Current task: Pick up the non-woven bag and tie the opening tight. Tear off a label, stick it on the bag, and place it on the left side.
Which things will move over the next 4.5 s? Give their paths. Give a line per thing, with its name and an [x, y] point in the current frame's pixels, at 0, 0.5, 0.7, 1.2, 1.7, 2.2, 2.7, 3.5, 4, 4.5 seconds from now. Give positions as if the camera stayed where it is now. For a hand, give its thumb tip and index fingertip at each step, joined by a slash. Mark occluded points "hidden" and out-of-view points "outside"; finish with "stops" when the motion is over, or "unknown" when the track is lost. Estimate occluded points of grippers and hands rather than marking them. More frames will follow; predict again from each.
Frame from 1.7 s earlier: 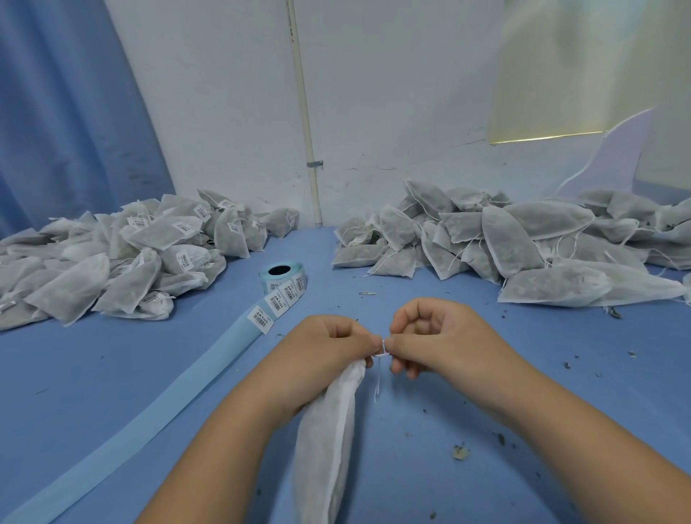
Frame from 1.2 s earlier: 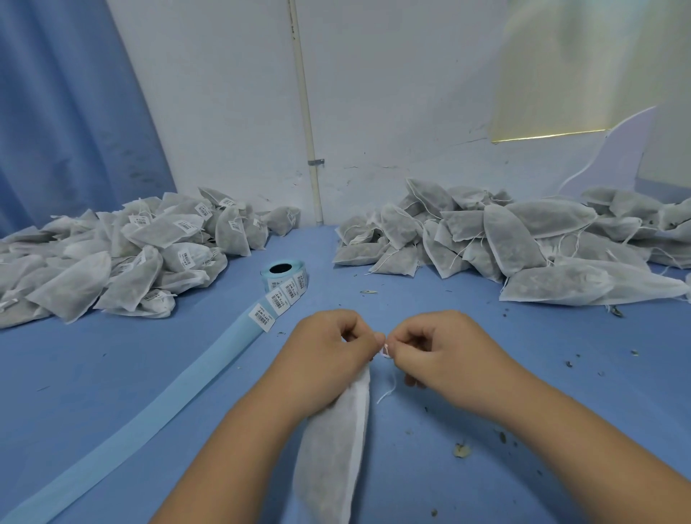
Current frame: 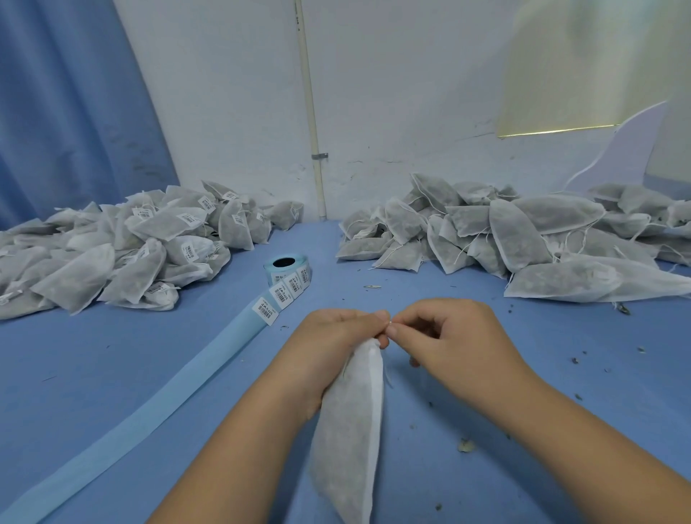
white non-woven drawstring bag: [349, 432] [329, 433] [324, 420] [376, 429] [383, 366] [303, 331] [214, 315] [241, 331] [267, 324] [311, 342]
white barcode label: [265, 311] [265, 311] [265, 311] [265, 311] [265, 311] [255, 307] [248, 304] [276, 291] [297, 280] [313, 288]
left hand: [391, 316]/[386, 345] [404, 319]/[390, 350] [376, 311]/[370, 332] [398, 391]/[390, 403] [378, 311]/[374, 335] [293, 298]/[301, 303] [214, 307]/[228, 305] [233, 310]/[253, 312] [254, 296]/[260, 299] [295, 315]/[303, 318]
right hand: [387, 327]/[385, 343] [411, 300]/[408, 306] [423, 309]/[432, 321] [462, 275]/[477, 285] [386, 338]/[370, 334] [365, 362]/[344, 344] [259, 308]/[262, 310] [281, 306]/[284, 314] [331, 286]/[326, 297] [344, 291]/[346, 299]

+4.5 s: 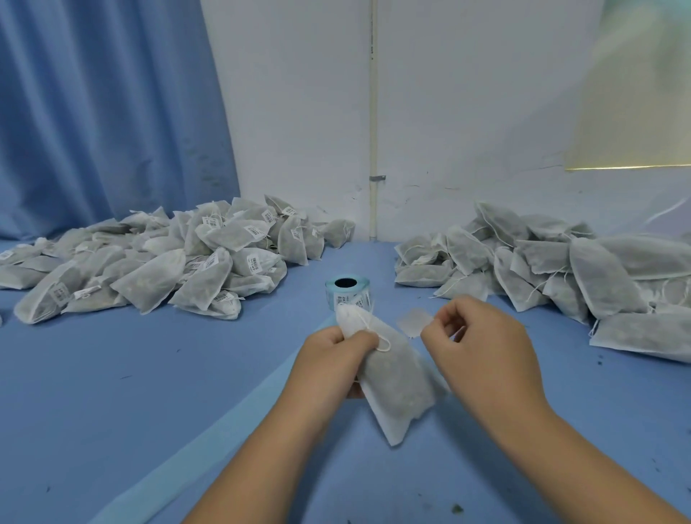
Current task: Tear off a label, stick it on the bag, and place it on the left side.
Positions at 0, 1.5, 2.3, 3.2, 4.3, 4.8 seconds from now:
white non-woven drawstring bag: [393, 375] [393, 381] [390, 378] [421, 390] [263, 297] [198, 311]
white barcode label: [415, 322] [406, 324] [392, 336] [403, 358] [246, 273] [175, 304]
left hand: [377, 344]/[383, 348] [381, 351]/[392, 351] [381, 338]/[402, 349] [411, 371]/[416, 362] [234, 313]/[267, 302] [286, 306]/[301, 309]
right hand: [433, 325]/[437, 335] [425, 333]/[420, 328] [407, 376]/[406, 372] [392, 336]/[408, 357] [255, 294]/[258, 300] [312, 302]/[309, 307]

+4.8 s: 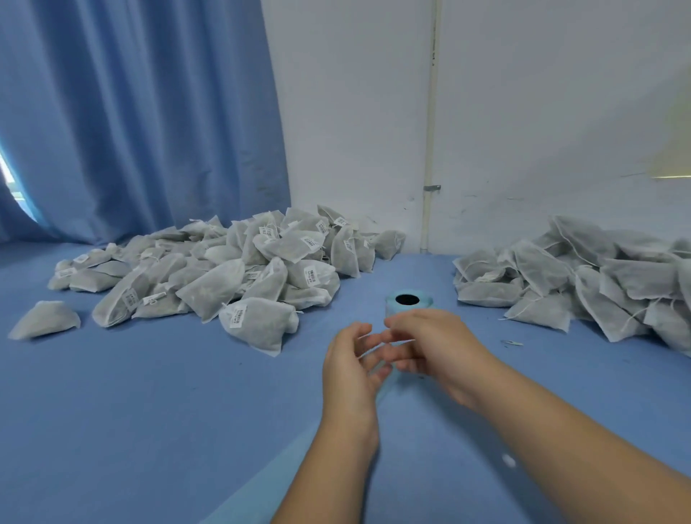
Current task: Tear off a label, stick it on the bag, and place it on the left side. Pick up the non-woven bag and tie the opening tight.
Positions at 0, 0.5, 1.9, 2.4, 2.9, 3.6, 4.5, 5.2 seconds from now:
white non-woven drawstring bag: [540, 267] [540, 267] [548, 312] [536, 354] [594, 363] [542, 392] [557, 396] [603, 427]
left hand: [360, 326]/[376, 330] [510, 343]/[522, 354] [527, 335]/[516, 326] [527, 347]/[530, 340] [581, 378]/[580, 358] [582, 387]/[596, 369] [570, 385]/[595, 381] [671, 404]/outside
right hand: [387, 323]/[382, 328] [567, 363]/[562, 365] [566, 337]/[566, 349] [587, 397]/[584, 368] [647, 371]/[630, 380] [669, 370]/[655, 375] [651, 374]/[647, 395] [690, 382]/outside

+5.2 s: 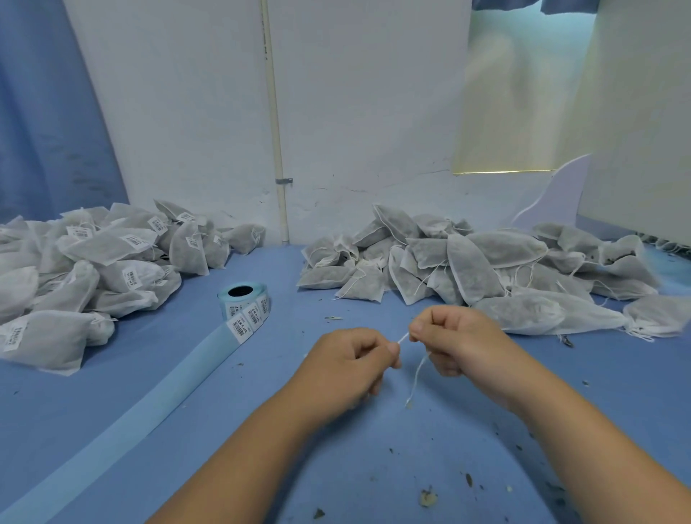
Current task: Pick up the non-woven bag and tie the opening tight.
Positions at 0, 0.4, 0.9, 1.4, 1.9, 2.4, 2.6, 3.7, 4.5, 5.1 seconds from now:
white non-woven drawstring bag: [347, 374] [358, 387] [365, 389] [352, 413] [354, 430] [354, 437] [354, 437] [359, 432] [342, 434] [337, 435]
left hand: [395, 344]/[400, 370] [378, 321]/[398, 332] [402, 342]/[408, 371] [354, 327]/[345, 336] [379, 337]/[373, 356] [379, 349]/[378, 370] [380, 353]/[384, 371] [389, 336]/[379, 351] [384, 332]/[378, 350] [378, 327]/[379, 353]
right hand: [408, 326]/[416, 342] [386, 325]/[393, 342] [400, 326]/[394, 334] [396, 318]/[395, 313] [378, 339]/[382, 350] [382, 358]/[380, 367] [387, 364]/[384, 371] [381, 347]/[387, 337] [383, 344]/[383, 357] [386, 344]/[387, 353]

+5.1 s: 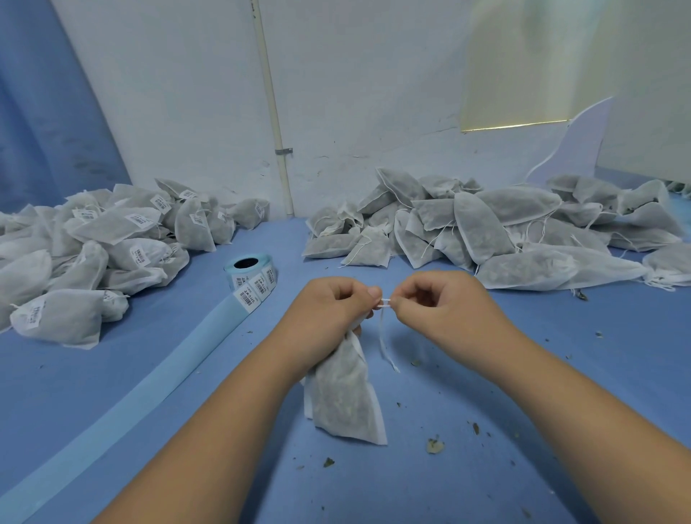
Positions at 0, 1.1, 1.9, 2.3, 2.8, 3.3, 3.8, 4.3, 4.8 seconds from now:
white non-woven drawstring bag: [343, 391] [345, 391] [361, 389] [368, 386] [366, 386] [355, 395] [349, 393] [342, 386] [368, 361]
left hand: [380, 286]/[382, 310] [387, 289]/[380, 308] [388, 282]/[384, 312] [388, 281]/[384, 309] [396, 284]/[395, 307] [394, 296]/[390, 312] [387, 299]/[379, 314] [384, 300]/[375, 322] [380, 330]/[373, 338]
right hand: [390, 302]/[390, 311] [387, 305]/[390, 319] [384, 297]/[391, 308] [386, 300]/[389, 305] [393, 299]/[395, 312] [413, 271]/[433, 278] [433, 276]/[440, 282] [427, 261]/[464, 273] [427, 254]/[439, 265]

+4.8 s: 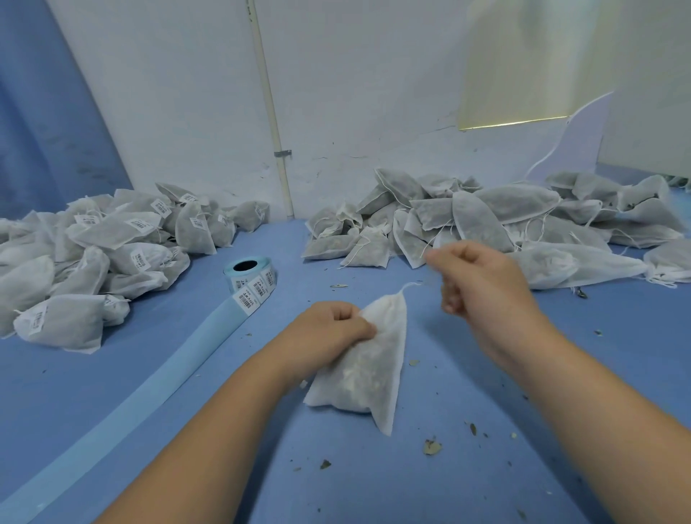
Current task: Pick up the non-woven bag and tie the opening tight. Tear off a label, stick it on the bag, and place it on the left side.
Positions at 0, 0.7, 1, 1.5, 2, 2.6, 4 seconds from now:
white non-woven drawstring bag: [365, 362] [344, 331] [347, 328] [319, 319] [214, 335] [211, 333] [222, 338]
left hand: [376, 331]/[369, 340] [346, 314]/[353, 318] [350, 296]/[368, 306] [318, 290]/[320, 297] [200, 313]/[206, 315] [196, 314]/[212, 314] [210, 316]/[220, 319]
right hand: [422, 255]/[434, 265] [337, 358]/[335, 322] [341, 367]/[337, 319] [340, 361]/[323, 323] [286, 385]/[273, 364] [256, 299]/[255, 294] [230, 300]/[253, 299]

